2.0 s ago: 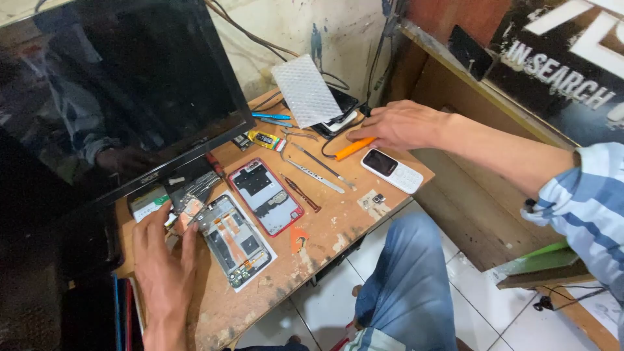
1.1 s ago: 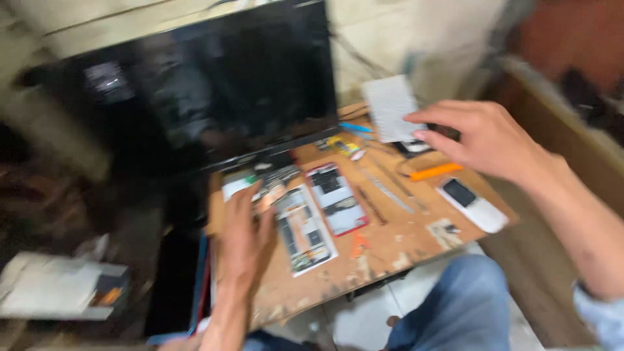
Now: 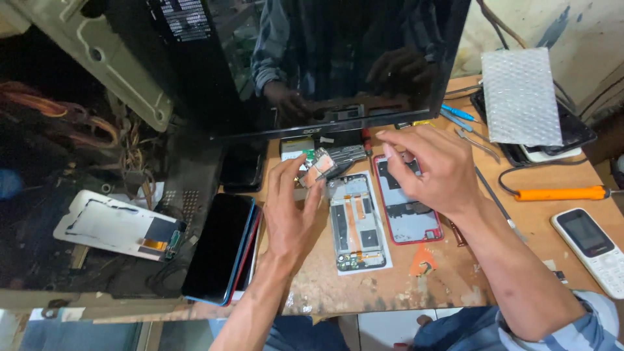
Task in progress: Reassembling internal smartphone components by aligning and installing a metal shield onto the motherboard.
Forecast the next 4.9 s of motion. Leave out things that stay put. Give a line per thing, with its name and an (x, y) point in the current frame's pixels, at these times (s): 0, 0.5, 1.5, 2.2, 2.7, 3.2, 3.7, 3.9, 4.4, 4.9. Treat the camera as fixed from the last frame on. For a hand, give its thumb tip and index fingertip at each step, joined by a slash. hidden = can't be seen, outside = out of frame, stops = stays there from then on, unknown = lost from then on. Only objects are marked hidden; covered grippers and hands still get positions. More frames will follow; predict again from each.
phone motherboard with copper shielding: (317, 168) (311, 165) (315, 164) (341, 173) (345, 162) (343, 173) (343, 175) (344, 178) stops
left hand: (320, 182)/(304, 154) (313, 177)/(300, 151) (316, 177)/(300, 153) (341, 184)/(332, 156) (318, 172)/(314, 151) (323, 180)/(321, 159) (326, 182)/(329, 163) (326, 183)/(327, 165) stops
right hand: (387, 146)/(379, 138) (376, 146)/(367, 140) (372, 176)/(349, 170) (354, 180)/(351, 156) (358, 174)/(358, 145) (360, 185)/(353, 159) (358, 171)/(353, 161) (357, 171)/(352, 162) (360, 168)/(352, 164) (359, 172)/(354, 168)

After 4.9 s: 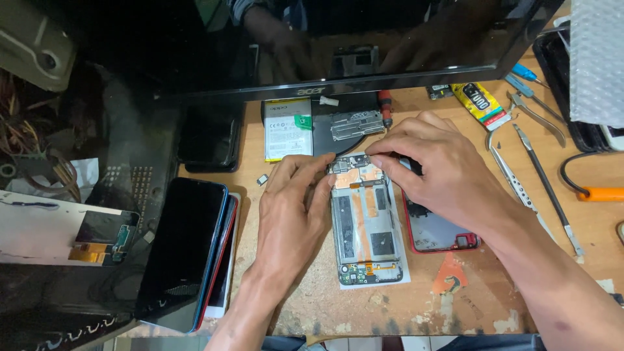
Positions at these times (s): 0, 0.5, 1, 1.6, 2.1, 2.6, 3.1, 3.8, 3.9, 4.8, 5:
phone motherboard with copper shielding: (355, 172) (358, 171) (356, 172) (345, 174) (312, 156) (311, 165) (318, 164) (333, 205) (337, 212) (335, 210) (332, 203)
small camera module: hidden hidden hidden hidden hidden outside outside (524, 284) (460, 269) (368, 206) (364, 199)
left hand: (330, 179)/(331, 154) (343, 186)/(334, 161) (344, 190)/(332, 151) (335, 181)/(337, 170) (301, 168)/(298, 170) (298, 174)/(300, 170) (298, 171)/(304, 161) (323, 198)/(326, 179) (325, 203)/(332, 183) (342, 228)/(336, 193) (343, 224)/(335, 186)
right hand: (374, 160)/(366, 152) (386, 146)/(381, 143) (374, 179)/(368, 155) (369, 169)/(367, 156) unknown

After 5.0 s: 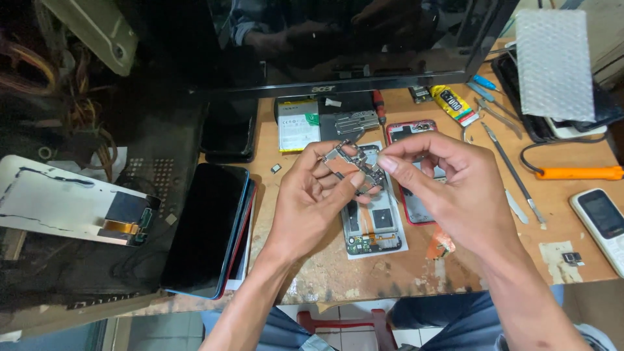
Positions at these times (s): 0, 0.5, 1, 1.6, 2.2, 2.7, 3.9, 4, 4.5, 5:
small camera module: (376, 162) (365, 161) (366, 162) (363, 162) (364, 160) (365, 162) hidden hidden hidden hidden
right hand: (385, 162)/(383, 158) (372, 162)/(374, 156) (375, 162)/(377, 157) (371, 165)/(373, 158) (369, 170)/(369, 157) (371, 169)/(373, 160) stops

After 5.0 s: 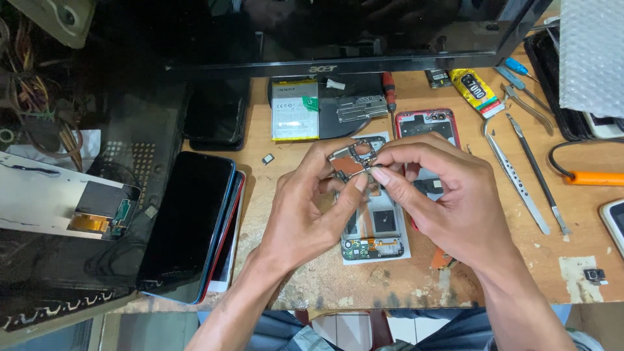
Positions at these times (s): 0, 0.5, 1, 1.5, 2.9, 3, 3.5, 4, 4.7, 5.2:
phone motherboard with copper shielding: (350, 160) (350, 158) (351, 158) (361, 159) (360, 154) (359, 155) (360, 151) stops
left hand: (366, 181)/(365, 142) (365, 178)/(363, 140) (367, 180)/(363, 146) (375, 179)/(369, 155) (371, 175)/(366, 145) (370, 176)/(360, 147) (370, 174)/(359, 140) (367, 168)/(367, 157) (369, 171)/(372, 167) (372, 169)/(378, 145)
right hand: (375, 176)/(376, 164) (378, 172)/(376, 164) (382, 167)/(382, 159) (391, 167)/(397, 155) (387, 167)/(389, 156) (386, 167)/(388, 157) (387, 171)/(386, 159) (392, 162)/(382, 151) (386, 166)/(386, 152) (384, 167)/(384, 152)

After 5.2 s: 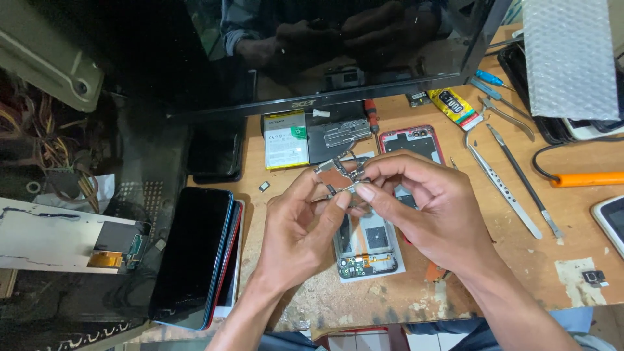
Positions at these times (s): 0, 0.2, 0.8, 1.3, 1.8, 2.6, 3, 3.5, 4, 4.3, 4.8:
phone motherboard with copper shielding: (340, 177) (336, 174) (328, 174) (321, 171) (319, 177) (326, 181) (335, 178) (335, 166) (338, 169) stops
black dual camera module: (594, 277) (594, 277) (594, 277) (594, 277) (594, 277) (567, 254) (369, 167) (346, 154) (345, 160) stops
left hand: (349, 197)/(355, 173) (353, 196)/(347, 183) (345, 189)/(344, 188) (335, 181)/(328, 186) (320, 178)/(322, 179) (331, 178)/(336, 169) (330, 179)/(336, 163) (336, 177)/(335, 152) (338, 179)/(338, 157) (338, 179)/(339, 157) (339, 181)/(337, 164)
right hand: (363, 193)/(363, 178) (362, 196)/(359, 177) (362, 189)/(351, 176) (400, 173)/(394, 159) outside/(609, 266) (583, 271)/(574, 258) (377, 172)/(377, 159) (356, 158)/(356, 148) (354, 162)/(357, 153) (353, 165)/(350, 148) (354, 170)/(354, 160)

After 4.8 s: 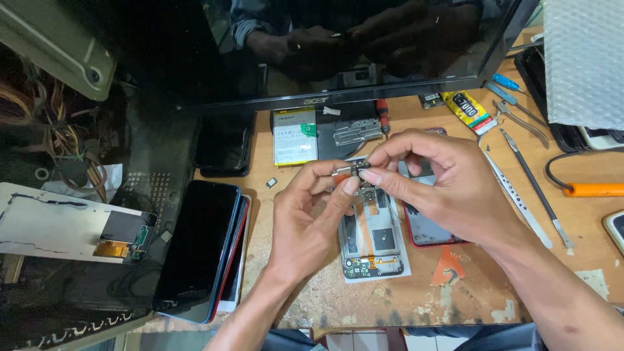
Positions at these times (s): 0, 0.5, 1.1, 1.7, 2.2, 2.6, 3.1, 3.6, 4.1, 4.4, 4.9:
phone motherboard with copper shielding: (353, 177) (354, 178) (351, 178) (355, 183) (356, 183) (355, 184) (355, 184) (357, 186) stops
black dual camera module: (361, 167) (363, 168) (361, 167) (366, 174) (368, 174) (367, 174) (368, 175) (369, 177) (369, 176) (369, 176) (372, 180)
left hand: (354, 187)/(352, 169) (356, 187)/(353, 168) (353, 188)/(350, 171) (357, 194)/(355, 174) (356, 192)/(354, 173) (355, 192)/(356, 179) (355, 192)/(357, 180) (356, 192)/(359, 183) stops

